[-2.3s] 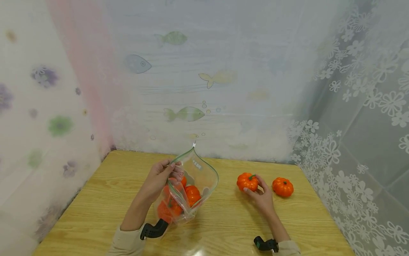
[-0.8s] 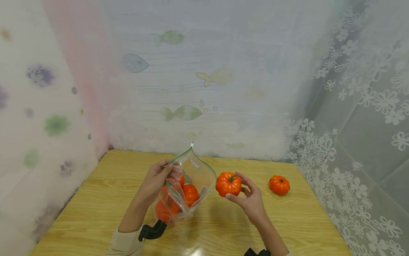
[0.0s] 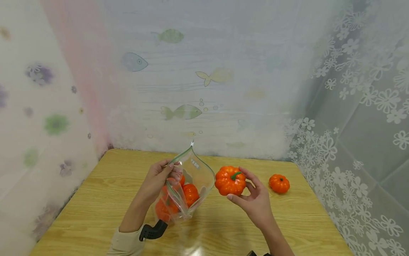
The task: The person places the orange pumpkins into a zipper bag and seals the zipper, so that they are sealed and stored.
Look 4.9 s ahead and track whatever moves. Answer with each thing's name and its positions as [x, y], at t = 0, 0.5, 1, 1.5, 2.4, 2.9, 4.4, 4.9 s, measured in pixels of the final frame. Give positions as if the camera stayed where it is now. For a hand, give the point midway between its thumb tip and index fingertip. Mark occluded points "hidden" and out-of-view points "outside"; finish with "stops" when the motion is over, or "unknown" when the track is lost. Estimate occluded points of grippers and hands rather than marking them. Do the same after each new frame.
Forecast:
small orange pumpkin: [230, 181] [229, 181] [219, 182] [208, 181] [199, 180] [199, 180] [195, 180] [196, 192]
right hand: [232, 181] [232, 182] [222, 182] [210, 181] [199, 178] [199, 179] [198, 176] [204, 175]

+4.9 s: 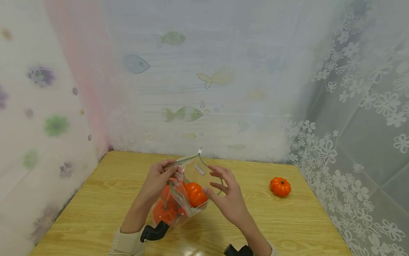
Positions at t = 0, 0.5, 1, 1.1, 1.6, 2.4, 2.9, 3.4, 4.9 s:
small orange pumpkin: [280, 187] [280, 187] [280, 187] [280, 187] [280, 187] [278, 186] [278, 184] [278, 185] [266, 180]
right hand: [204, 176] [232, 177] [249, 191] [255, 193] [278, 196] [283, 187] [282, 184] [282, 184] [270, 180]

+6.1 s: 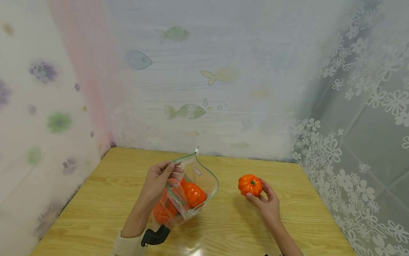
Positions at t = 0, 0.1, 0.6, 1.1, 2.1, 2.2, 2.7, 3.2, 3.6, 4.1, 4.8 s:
clear zipper bag with green seal: [187, 191] [187, 191] [187, 191] [187, 192] [184, 194] [183, 194] [180, 196] [181, 196] [183, 196] [183, 196] [186, 197]
small orange pumpkin: [194, 194] [194, 194] [194, 194] [195, 196] [191, 198] hidden hidden hidden hidden hidden [197, 202]
small orange pumpkin: [251, 186] [249, 186] [240, 191] [235, 192] [209, 189] [205, 189] [193, 186] [197, 185] [199, 184] [200, 180] [196, 179]
left hand: [176, 165] [176, 165] [177, 165] [177, 166] [179, 167] [179, 167] [178, 164] [181, 162] [184, 163] [187, 165] [182, 163]
right hand: [251, 186] [249, 187] [242, 191] [238, 191] [212, 187] [209, 187] [196, 185] [197, 183] [198, 181] [196, 178] [204, 180]

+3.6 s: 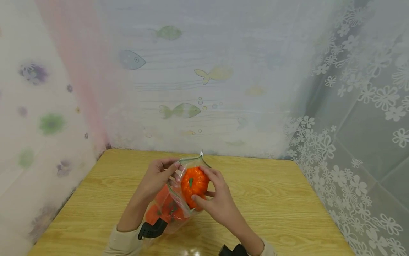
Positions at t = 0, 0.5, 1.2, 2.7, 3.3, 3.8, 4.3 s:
clear zipper bag with green seal: [178, 196] [179, 196] [182, 197] [188, 197] [186, 192] [190, 189] [194, 190]
left hand: [179, 163] [182, 165] [177, 163] [182, 165] [163, 170] [164, 195] [169, 199]
right hand: [193, 180] [192, 177] [199, 179] [206, 164] [208, 154] [215, 153] [219, 154]

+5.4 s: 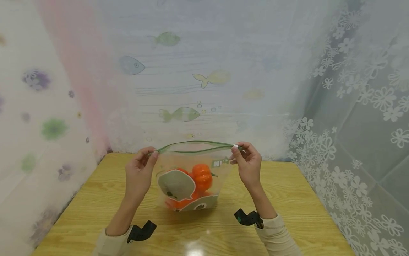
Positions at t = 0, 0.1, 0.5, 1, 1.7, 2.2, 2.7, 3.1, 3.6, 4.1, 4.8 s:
clear zipper bag with green seal: [193, 178] [193, 178] [191, 179] [195, 183] [197, 186] [196, 188] [196, 189] [197, 190] [194, 189] [190, 188] [189, 189]
small orange pumpkin: [202, 176] [202, 176] [203, 177] [211, 179] [213, 182] [212, 184] [214, 186] [216, 187] [214, 187] [211, 187] [210, 188]
left hand: [156, 153] [156, 151] [154, 149] [158, 153] [160, 156] [156, 156] [157, 155] [155, 159] [152, 156] [148, 155] [143, 153]
right hand: [232, 148] [230, 147] [230, 146] [234, 146] [236, 147] [234, 148] [236, 148] [236, 149] [235, 149] [231, 153] [228, 156]

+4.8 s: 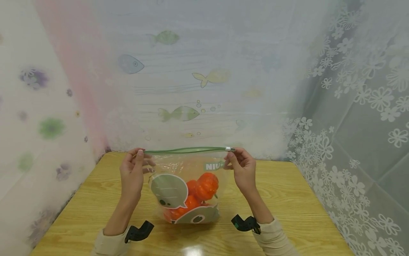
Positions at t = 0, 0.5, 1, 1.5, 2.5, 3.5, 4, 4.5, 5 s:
clear zipper bag with green seal: [187, 186] [186, 187] [186, 187] [186, 188] [184, 188] [182, 187] [182, 189] [186, 195] [187, 198]
small orange pumpkin: [208, 185] [207, 186] [206, 187] [204, 187] [202, 188] [201, 187] [203, 187] [207, 193] [210, 195]
left hand: [142, 150] [149, 147] [185, 140] [211, 151] [214, 153] [208, 153] [209, 154] [212, 158] [212, 161]
right hand: [226, 154] [224, 154] [221, 155] [218, 154] [215, 154] [216, 153] [215, 154] [219, 158] [223, 159]

